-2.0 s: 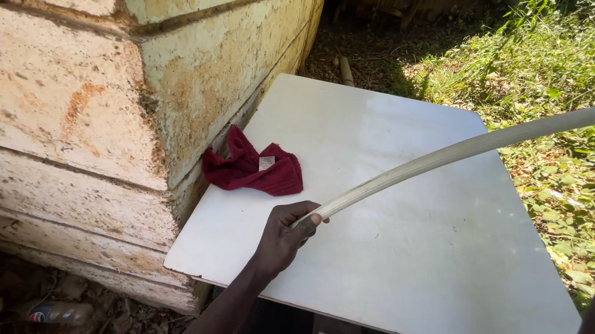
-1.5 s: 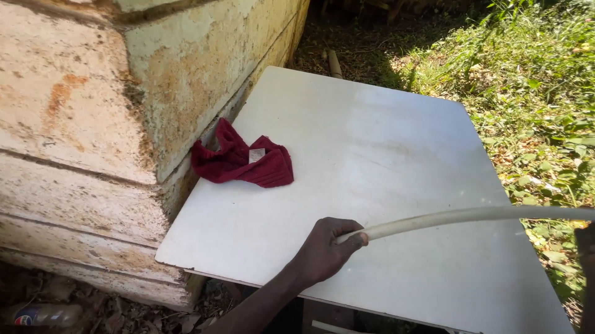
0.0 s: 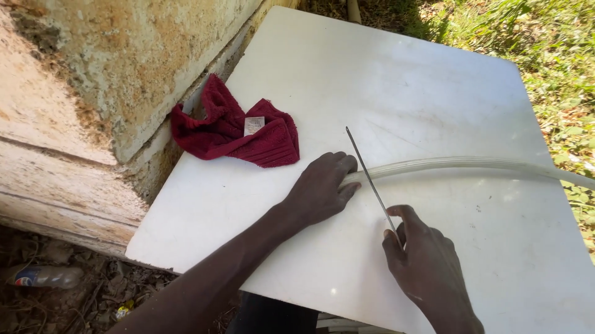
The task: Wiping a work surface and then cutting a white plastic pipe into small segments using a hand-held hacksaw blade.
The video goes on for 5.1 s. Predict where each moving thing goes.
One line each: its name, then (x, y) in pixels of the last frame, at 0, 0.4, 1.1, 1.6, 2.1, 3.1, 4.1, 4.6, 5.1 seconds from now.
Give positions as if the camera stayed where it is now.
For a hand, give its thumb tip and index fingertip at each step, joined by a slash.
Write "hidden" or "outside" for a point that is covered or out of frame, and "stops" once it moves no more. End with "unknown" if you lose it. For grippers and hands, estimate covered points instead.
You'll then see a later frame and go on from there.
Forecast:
long white plastic pipe: (465, 162) (474, 149) (455, 143) (449, 146) (468, 147) (471, 145) (466, 147) (461, 141) (460, 141)
hacksaw blade: (374, 187) (381, 179) (374, 168) (373, 176) (376, 176) (349, 131) (355, 131) (370, 161) (369, 173)
left hand: (356, 185)/(349, 177) (365, 173)/(342, 171) (361, 170)/(346, 171) (361, 168)/(342, 171) (360, 168)/(344, 172) (351, 163)/(349, 166) (353, 162)/(344, 168) stops
right hand: (391, 235)/(390, 220) (411, 239)/(405, 211) (400, 224)/(391, 218) (394, 227)/(388, 221) (393, 225)/(389, 218) (374, 186)/(369, 185) (375, 189)/(371, 188) (386, 223)/(380, 213) (390, 234)/(384, 224)

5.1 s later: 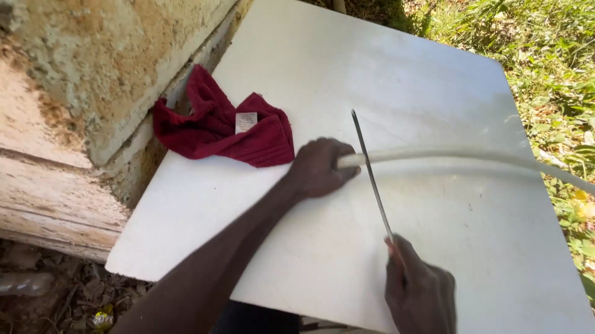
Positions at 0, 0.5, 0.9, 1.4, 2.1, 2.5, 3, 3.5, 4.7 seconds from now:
long white plastic pipe: (467, 153) (467, 158) (461, 157) (472, 155) (475, 150) (480, 155) (475, 153) (472, 153) (474, 148)
hacksaw blade: (374, 184) (382, 189) (382, 204) (381, 191) (363, 151) (355, 131) (350, 133) (362, 161) (362, 165)
left hand: (357, 174)/(346, 176) (354, 170)/(357, 170) (358, 169)/(345, 176) (360, 174)/(349, 176) (360, 160)/(354, 169) (351, 145)/(346, 174) (344, 134)/(345, 167) (348, 138)/(347, 169) (337, 132)/(343, 161)
right hand: (396, 247)/(389, 236) (395, 239)/(390, 233) (401, 259)/(398, 248) (395, 239)/(391, 229) (382, 210)/(378, 209) (371, 193)/(368, 193) (371, 177)/(363, 185) (382, 207)/(368, 230) (374, 221)/(372, 234)

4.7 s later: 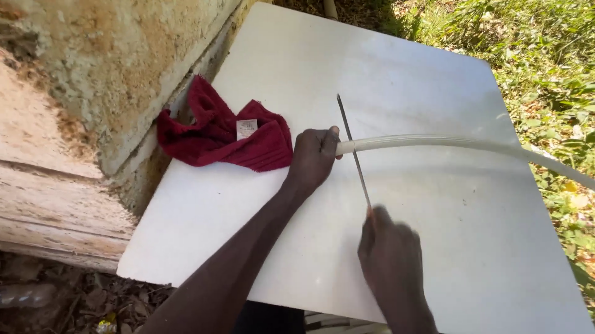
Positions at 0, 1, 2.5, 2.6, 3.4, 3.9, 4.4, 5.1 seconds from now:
long white plastic pipe: (463, 142) (460, 147) (474, 147) (475, 148) (480, 153) (490, 162) (482, 166) (479, 142)
hacksaw blade: (357, 161) (346, 126) (364, 174) (363, 175) (371, 187) (364, 191) (356, 164) (345, 179)
left hand: (332, 130)/(339, 158) (337, 131)/(338, 163) (351, 139)/(344, 166) (357, 141)/(346, 170) (348, 168)/(349, 178) (361, 157)/(337, 180) (353, 147)/(340, 185) (331, 129)/(322, 164)
right hand: (370, 215)/(368, 227) (362, 179)/(364, 193) (381, 230)/(382, 241) (380, 230)/(382, 243) (392, 244)/(392, 251) (375, 244)/(379, 252) (372, 210)/(371, 219) (358, 233)/(360, 242)

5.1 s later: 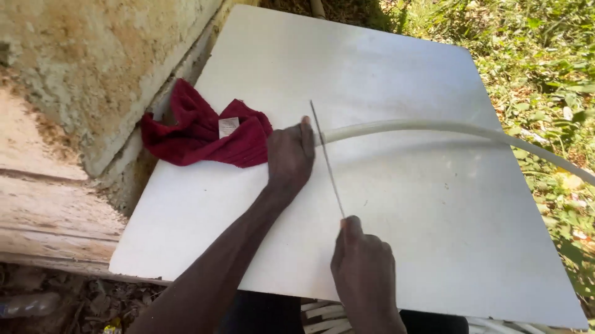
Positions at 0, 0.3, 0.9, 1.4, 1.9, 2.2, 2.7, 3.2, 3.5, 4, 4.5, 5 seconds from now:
long white plastic pipe: (451, 126) (463, 150) (442, 131) (458, 139) (485, 163) (485, 157) (463, 151) (445, 152) (441, 151) (451, 152) (459, 139) (450, 140)
hacksaw blade: (330, 172) (337, 146) (338, 173) (322, 182) (364, 131) (358, 112) (327, 110) (317, 124) (313, 127) (390, 95) (350, 147) (343, 137)
short white pipe segment: hidden hidden hidden (309, 141) (325, 151) (353, 167) (346, 163) (351, 163) (350, 163) (347, 159) (333, 148) (334, 149)
left hand: (312, 125)/(306, 159) (329, 138)/(318, 173) (309, 125)/(308, 166) (296, 128)/(307, 163) (322, 152)/(330, 150) (354, 174)/(355, 161) (348, 169)/(346, 158) (347, 172)/(343, 160) (350, 172)/(344, 162) (345, 168)/(340, 157) (335, 157)/(329, 148) (334, 157)/(331, 149)
right hand: (345, 222)/(348, 231) (349, 199)/(351, 208) (367, 237)/(359, 238) (347, 229)/(347, 237) (396, 172)/(388, 178) (377, 159)/(367, 168) (354, 160)/(347, 154) (356, 162)/(349, 150) (360, 164)/(352, 152) (400, 148)/(381, 152) (378, 188)/(374, 190) (368, 178)/(368, 182)

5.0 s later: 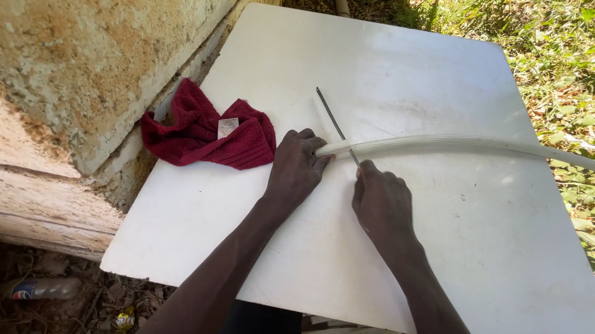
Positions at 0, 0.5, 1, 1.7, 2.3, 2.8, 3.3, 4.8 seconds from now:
long white plastic pipe: (459, 142) (454, 154) (453, 147) (456, 147) (456, 148) (461, 144) (459, 149) (485, 141)
hacksaw blade: (342, 135) (342, 136) (352, 155) (357, 164) (345, 142) (346, 138) (349, 146) (366, 122)
short white pipe segment: (332, 148) (337, 157) (332, 151) (332, 153) (331, 153) (331, 148) (293, 155) (328, 192)
left hand: (331, 156)/(329, 148) (336, 162)/(334, 158) (335, 161)/(330, 157) (334, 162)/(330, 161) (332, 160)/(329, 152) (331, 156)/(329, 151) (307, 147)/(310, 142) (351, 161)/(348, 159)
right hand: (367, 181)/(368, 184) (366, 179)/(366, 182) (373, 205)/(372, 207) (378, 211)/(378, 206) (365, 185)/(354, 159) (363, 185)/(355, 157) (368, 190)/(359, 162) (375, 180)/(373, 146)

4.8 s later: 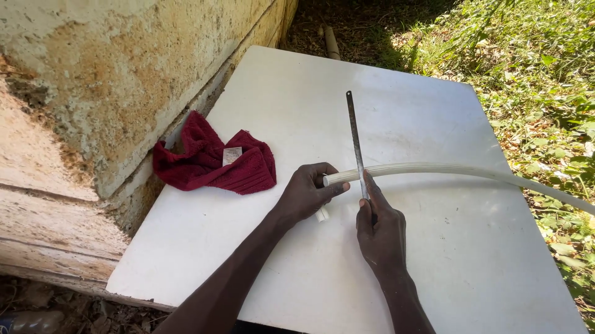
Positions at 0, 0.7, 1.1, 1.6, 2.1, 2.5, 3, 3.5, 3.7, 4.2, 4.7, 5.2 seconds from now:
long white plastic pipe: (461, 170) (460, 171) (454, 172) (447, 170) (444, 167) (439, 165) (433, 163) (444, 165) (459, 171) (512, 191) (497, 192) (501, 180)
hacksaw blade: (358, 153) (357, 154) (350, 158) (358, 182) (353, 171) (354, 179) (338, 149) (342, 147) (357, 187) (390, 191) (392, 199) (384, 183)
left hand: (346, 187)/(343, 185) (351, 183)/(353, 185) (348, 187)/(351, 187) (348, 183)/(350, 186) (345, 182)/(349, 186) (345, 178)/(347, 182) (342, 177)/(345, 181) (340, 176)/(341, 179) (344, 177)/(343, 177) (345, 178)/(344, 178) (344, 182)/(344, 180) (349, 182)/(347, 190)
right hand: (368, 205)/(365, 174) (373, 202)/(368, 191) (371, 205)/(364, 195) (378, 233)/(375, 220) (371, 216)/(366, 208) (369, 222)/(366, 214) (358, 196)/(354, 192) (357, 196)/(352, 198) (376, 233)/(368, 230) (395, 241)/(381, 234) (397, 249)/(382, 239) (393, 237)/(380, 230)

